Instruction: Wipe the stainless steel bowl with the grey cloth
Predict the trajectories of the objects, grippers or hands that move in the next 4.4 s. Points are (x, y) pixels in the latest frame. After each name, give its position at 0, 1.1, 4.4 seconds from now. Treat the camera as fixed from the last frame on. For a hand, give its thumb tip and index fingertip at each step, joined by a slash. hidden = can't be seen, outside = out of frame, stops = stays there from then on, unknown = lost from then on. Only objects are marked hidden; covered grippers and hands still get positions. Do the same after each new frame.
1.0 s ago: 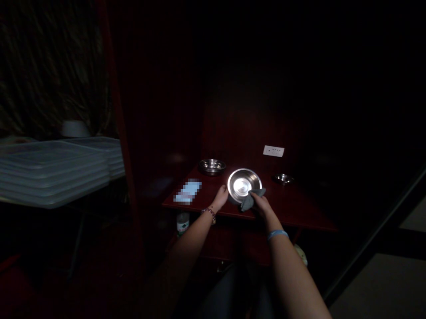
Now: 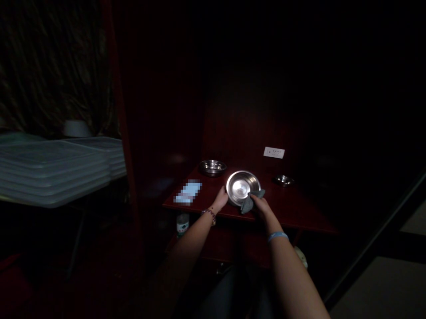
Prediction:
left hand: (233, 189)/(233, 186) (230, 187)/(231, 187) (244, 197)/(237, 181)

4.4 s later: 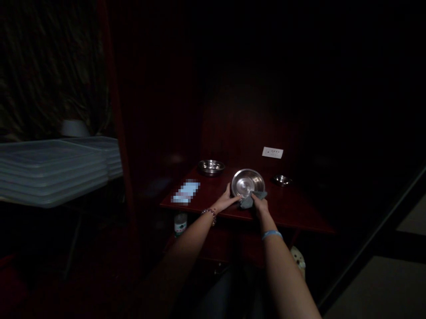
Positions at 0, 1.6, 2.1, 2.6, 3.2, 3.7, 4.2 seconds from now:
left hand: (242, 197)/(235, 181) (231, 187)/(233, 183) (241, 198)/(232, 184) (234, 194)/(234, 181) (238, 192)/(237, 183) (241, 200)/(231, 185) (235, 193)/(237, 188)

